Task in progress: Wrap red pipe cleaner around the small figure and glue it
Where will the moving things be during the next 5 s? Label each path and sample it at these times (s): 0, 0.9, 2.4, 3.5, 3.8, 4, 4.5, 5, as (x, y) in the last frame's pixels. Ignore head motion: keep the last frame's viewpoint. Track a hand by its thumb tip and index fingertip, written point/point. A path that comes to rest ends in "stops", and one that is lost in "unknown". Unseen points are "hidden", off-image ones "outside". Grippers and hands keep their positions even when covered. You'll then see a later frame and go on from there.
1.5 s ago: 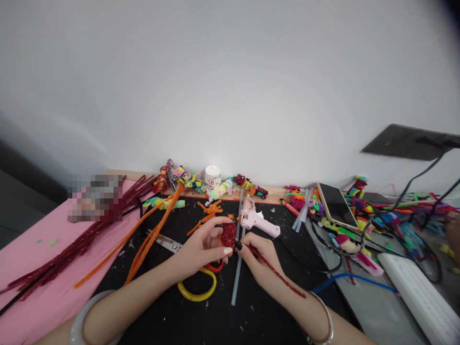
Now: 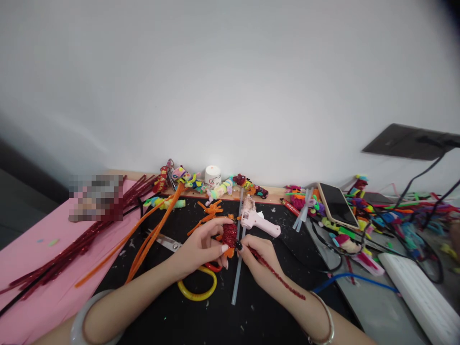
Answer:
small red and orange figure: (229, 238) (228, 236) (212, 211) (212, 212) stops
red glitter pipe cleaner: (273, 271) (264, 290) (199, 247) (208, 254) (202, 257) (198, 257) (189, 259) (173, 253)
pale pink hot glue gun: (255, 219) (255, 219) (251, 232) (246, 238) (246, 238) (247, 238) (248, 237) (251, 236)
left hand: (229, 247)/(233, 224) (229, 247)/(230, 225) (215, 219)/(209, 203) (216, 221)/(211, 203) stops
right hand: (240, 245)/(242, 260) (239, 258)/(238, 269) (245, 236)/(247, 232) (242, 245)/(246, 244) (242, 244)/(247, 244) (242, 245)/(246, 243) (241, 244)/(248, 244) (244, 244)/(250, 246)

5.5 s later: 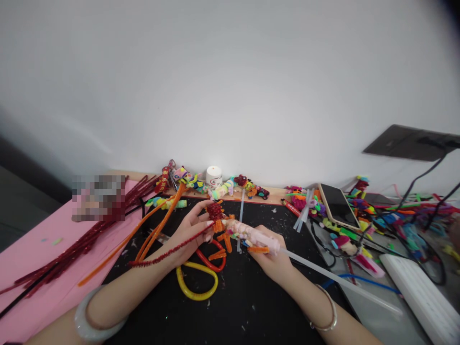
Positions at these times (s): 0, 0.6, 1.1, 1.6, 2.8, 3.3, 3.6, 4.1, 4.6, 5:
small red and orange figure: (215, 214) (215, 213) (212, 210) (209, 209) (227, 234) (226, 235) (226, 234) (229, 235) stops
red glitter pipe cleaner: (172, 251) (170, 246) (166, 244) (179, 244) (268, 245) (265, 250) stops
pale pink hot glue gun: (252, 236) (254, 235) (255, 231) (254, 219) (257, 222) stops
left hand: (214, 221)/(214, 203) (213, 220)/(213, 203) (212, 217)/(210, 201) (211, 215)/(206, 198) (227, 243)/(229, 224) (231, 255)/(229, 225) (232, 251)/(229, 225) (231, 249)/(231, 223) (232, 245)/(233, 221) (231, 246)/(234, 221)
right hand: (247, 244)/(256, 249) (247, 243)/(257, 248) (249, 236)/(253, 236) (262, 228)/(262, 214) (250, 239)/(249, 251) (247, 241)/(246, 253) stops

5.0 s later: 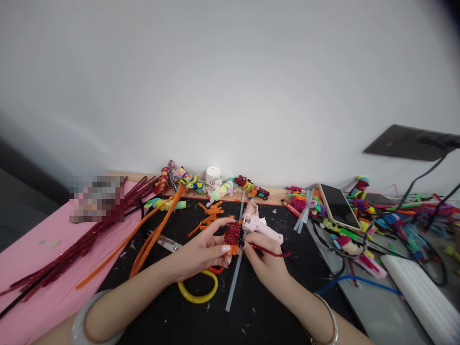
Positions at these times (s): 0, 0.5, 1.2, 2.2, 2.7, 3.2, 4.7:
small red and orange figure: (232, 237) (233, 237) (231, 237) (227, 230) (218, 215) stops
red glitter pipe cleaner: (266, 250) (266, 250) (264, 254) (246, 268) (228, 239) hidden (201, 220)
pale pink hot glue gun: (257, 223) (257, 223) (257, 223) (257, 223) (252, 220) (252, 220) (249, 234)
left hand: (231, 248)/(234, 222) (231, 249)/(235, 221) (232, 249)/(235, 223) (228, 239)/(232, 220) (220, 223)/(218, 205) (220, 221)/(217, 201) (216, 220)/(214, 199)
right hand: (245, 242)/(243, 253) (245, 243)/(244, 254) (245, 245)/(242, 254) (242, 258)/(234, 255) (262, 235)/(259, 214) (260, 232)/(260, 220) (250, 245)/(252, 249)

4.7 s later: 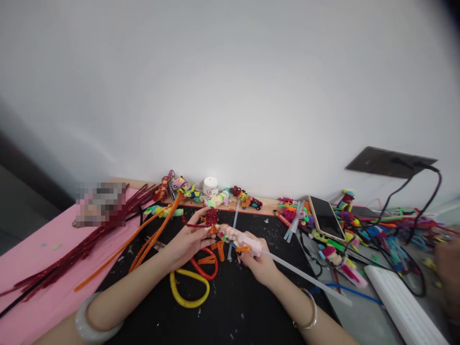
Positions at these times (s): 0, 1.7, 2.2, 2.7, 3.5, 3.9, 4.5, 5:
small red and orange figure: (211, 219) (212, 219) (211, 218) (210, 217) (213, 221) (221, 242) stops
red glitter pipe cleaner: (197, 226) (194, 223) (194, 220) (194, 218) (222, 239) (253, 269) (255, 261) (253, 262)
pale pink hot glue gun: (241, 241) hidden hidden (240, 238) (244, 226) (250, 230) stops
left hand: (211, 227)/(210, 207) (210, 228)/(209, 205) (210, 226)/(208, 205) (208, 225)/(207, 204) (213, 229)/(212, 212) (219, 249)/(227, 234) (220, 251)/(226, 229) (223, 261)/(228, 230)

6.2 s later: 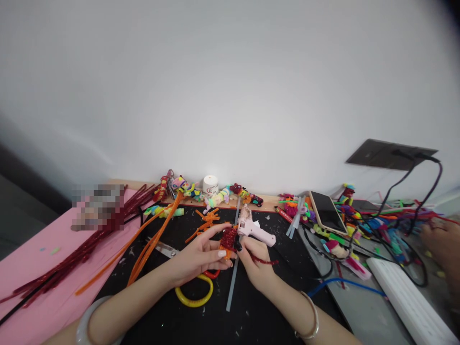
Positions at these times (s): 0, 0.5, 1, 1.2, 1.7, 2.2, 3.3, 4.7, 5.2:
small red and orange figure: (229, 241) (231, 244) (232, 243) (231, 244) (230, 240) (229, 240) (214, 219) (212, 218) (211, 218)
red glitter pipe cleaner: (257, 259) (256, 260) (256, 264) (255, 264) (255, 261) (252, 260) hidden (205, 235) (203, 235)
pale pink hot glue gun: (252, 227) (252, 227) (252, 227) (252, 227) (252, 227) (252, 227) (245, 224) (241, 239) (241, 238)
left hand: (226, 253)/(229, 226) (225, 254)/(232, 230) (227, 254)/(233, 231) (226, 255)/(233, 230) (227, 249)/(229, 226) (225, 247)/(228, 226) (216, 228)/(213, 211) (212, 225)/(210, 208) (211, 223)/(208, 207)
right hand: (239, 246)/(243, 262) (237, 249)/(232, 252) (237, 250)/(228, 255) (235, 249)/(229, 256) (237, 246)/(229, 247) (236, 248)/(229, 248) (247, 243)/(243, 226) (240, 246)/(242, 253) (239, 246)/(241, 251)

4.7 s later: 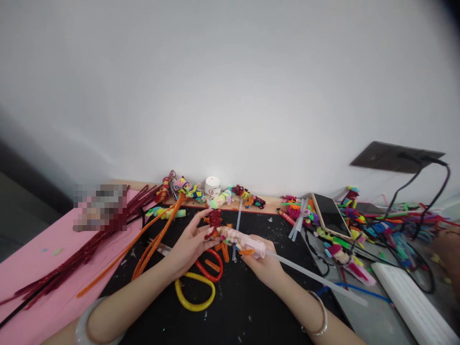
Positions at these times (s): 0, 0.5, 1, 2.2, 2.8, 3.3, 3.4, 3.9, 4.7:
small red and orange figure: (215, 220) (213, 220) (213, 220) (212, 221) (227, 239) (228, 242) (228, 242) (233, 240) (232, 238)
red glitter pipe cleaner: (207, 238) (205, 238) (204, 236) (220, 247) (255, 258) (254, 256) (254, 256) (255, 251) (256, 250)
pale pink hot glue gun: (244, 242) (244, 241) (244, 240) (249, 224) (256, 229) stops
left hand: (215, 228)/(212, 210) (214, 226)/(210, 209) (214, 226)/(210, 209) (214, 230)/(210, 212) (228, 249)/(227, 228) (231, 257)/(229, 229) (233, 259)/(229, 230) (237, 253)/(237, 228) (238, 249)/(233, 226)
right hand: (242, 250)/(245, 256) (242, 249)/(243, 255) (242, 248)/(241, 251) (244, 249)/(247, 227) (242, 252)/(244, 265) (240, 251)/(243, 263) (240, 251)/(242, 263) (243, 245)/(244, 256) (243, 244)/(246, 256)

